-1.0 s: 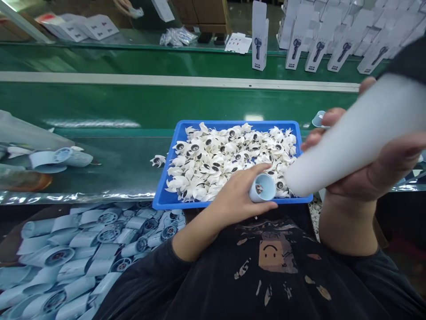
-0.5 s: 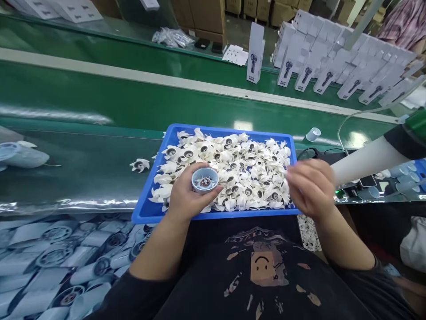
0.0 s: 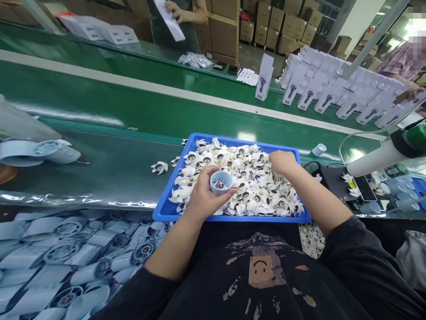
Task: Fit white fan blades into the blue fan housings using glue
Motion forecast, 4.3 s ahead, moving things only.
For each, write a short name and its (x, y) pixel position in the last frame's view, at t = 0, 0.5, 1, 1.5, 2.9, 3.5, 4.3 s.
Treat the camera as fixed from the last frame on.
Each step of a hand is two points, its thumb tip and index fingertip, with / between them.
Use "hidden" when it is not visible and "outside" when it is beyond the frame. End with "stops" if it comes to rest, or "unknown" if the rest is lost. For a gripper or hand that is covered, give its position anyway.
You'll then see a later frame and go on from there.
light blue fan housing: (221, 182) (244, 203) (239, 207) (237, 204) (246, 194) (244, 195) (237, 195)
white fan blade: hidden (256, 192) (244, 202) (250, 199) hidden (258, 199) (252, 193)
left hand: (234, 188)/(220, 170) (253, 209)/(249, 189) (252, 204)/(248, 189) (259, 205)/(254, 187) (255, 201)/(257, 188) (268, 207)/(263, 189) (264, 207)/(257, 180)
right hand: (267, 165)/(271, 162) (255, 196)/(249, 192) (248, 207)/(247, 208) (253, 232)/(251, 198) (253, 199)/(250, 207) (263, 206)/(254, 197) (303, 229)/(279, 211)

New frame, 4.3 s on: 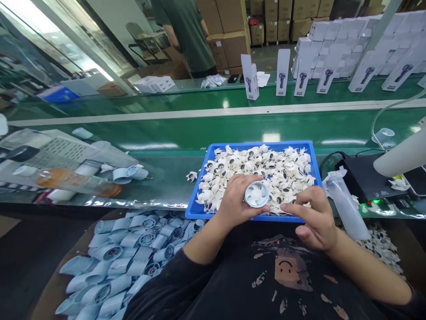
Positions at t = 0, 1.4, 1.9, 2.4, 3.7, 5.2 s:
white glue dispenser with green cap: (406, 153) hidden hidden (370, 172) (379, 168) (379, 168)
light blue fan housing: (256, 195) (283, 131) stops
light blue fan housing: hidden hidden hidden (235, 213) (232, 208) (239, 223)
left hand: (270, 207)/(260, 180) (177, 253)/(169, 255) unknown

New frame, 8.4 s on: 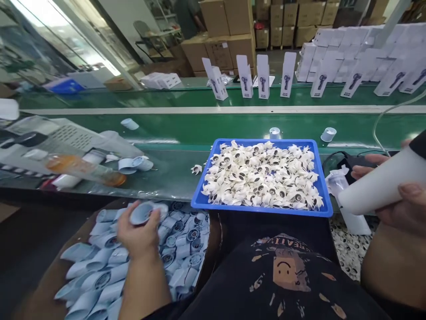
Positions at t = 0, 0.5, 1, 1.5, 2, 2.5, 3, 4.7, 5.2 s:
white glue dispenser with green cap: (386, 180) (359, 165) (354, 162) (371, 184) (371, 184) (371, 184) (371, 184) (371, 184) (376, 175)
light blue fan housing: (145, 213) (288, 221) (291, 221) (232, 207) (221, 214) (241, 206) (245, 213) (261, 135) (261, 135)
left hand: (159, 208)/(149, 193) (302, 225)/(299, 207) (304, 229)/(300, 204) (240, 222)/(239, 194) (225, 228)/(226, 200) (249, 213)/(245, 189) (253, 211)/(251, 195) (138, 230)/(141, 240) unknown
right hand: (394, 181)/(391, 155) (375, 177)/(340, 157) (370, 170)/(338, 132) (264, 168)/(265, 169) (252, 162)/(253, 161) (247, 201)/(243, 193) (245, 215)/(241, 208) unknown

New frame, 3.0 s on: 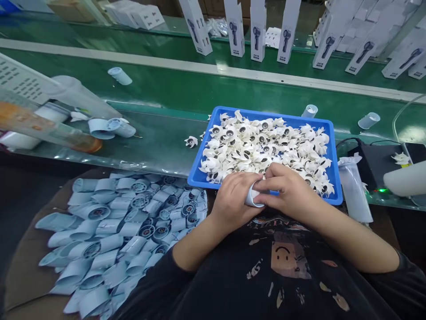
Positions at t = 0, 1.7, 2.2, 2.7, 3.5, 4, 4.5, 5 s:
white glue dispenser with green cap: (409, 180) (409, 180) (414, 170) (424, 180) outside (424, 159) outside outside
light blue fan housing: (254, 196) (272, 109) stops
light blue fan housing: hidden hidden hidden (109, 204) (310, 215) (306, 205) (230, 160) (228, 164)
left hand: (264, 195)/(263, 178) (126, 204)/(132, 213) unknown

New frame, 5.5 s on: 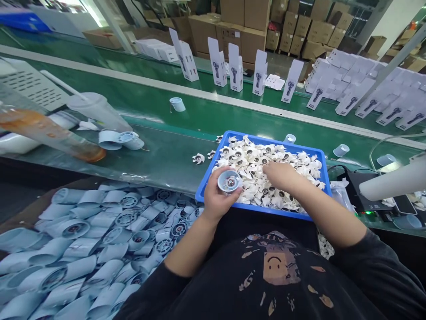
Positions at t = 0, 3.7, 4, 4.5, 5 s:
white glue dispenser with green cap: (396, 180) hidden outside outside (400, 181)
light blue fan housing: (228, 181) (303, 147) stops
light blue fan housing: hidden (260, 164) (288, 203) (301, 227) (292, 212)
white fan blade: hidden hidden (287, 203) (301, 227) (292, 212)
left hand: (240, 188)/(229, 169) (256, 174)/(268, 145) (288, 220)/(290, 186) (313, 247)/(312, 212) (301, 222)/(301, 203)

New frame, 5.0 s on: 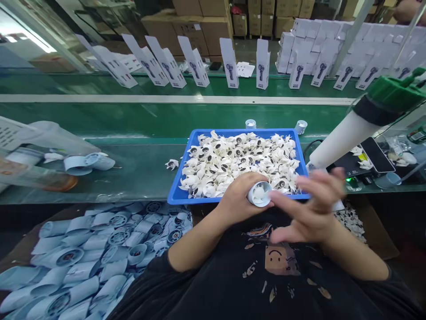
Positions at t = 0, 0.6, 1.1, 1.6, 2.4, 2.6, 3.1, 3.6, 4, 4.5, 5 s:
white glue dispenser with green cap: (346, 136) (346, 136) (346, 136) (346, 136) (346, 136) (346, 136) (361, 151) (373, 149) (359, 154) (356, 152) (357, 141)
light blue fan housing: (260, 194) (251, 194) (248, 194) (250, 186) (267, 178) (256, 188) (264, 194) (289, 206) (294, 213) (293, 212) (235, 161)
white fan blade: (260, 194) (250, 194) (247, 194) (242, 192) (234, 188) hidden hidden hidden hidden hidden (243, 178)
left hand: (271, 201)/(268, 183) (263, 198)/(259, 181) (265, 211)/(254, 177) (228, 165)/(251, 160) (255, 195)/(248, 166) (261, 201)/(260, 174) (269, 208)/(270, 179) (290, 217)/(292, 195) (298, 217)/(296, 206) (292, 217)/(294, 196) (222, 154)/(243, 157)
right hand: (279, 220)/(275, 172) (261, 232)/(254, 197) (268, 182)/(255, 170) (244, 194)/(240, 179) (274, 167)/(254, 170) (276, 182)/(265, 167) (378, 158)/(345, 137) (387, 150)/(336, 144) outside/(344, 153) (392, 146)/(334, 145) (260, 208)/(253, 204)

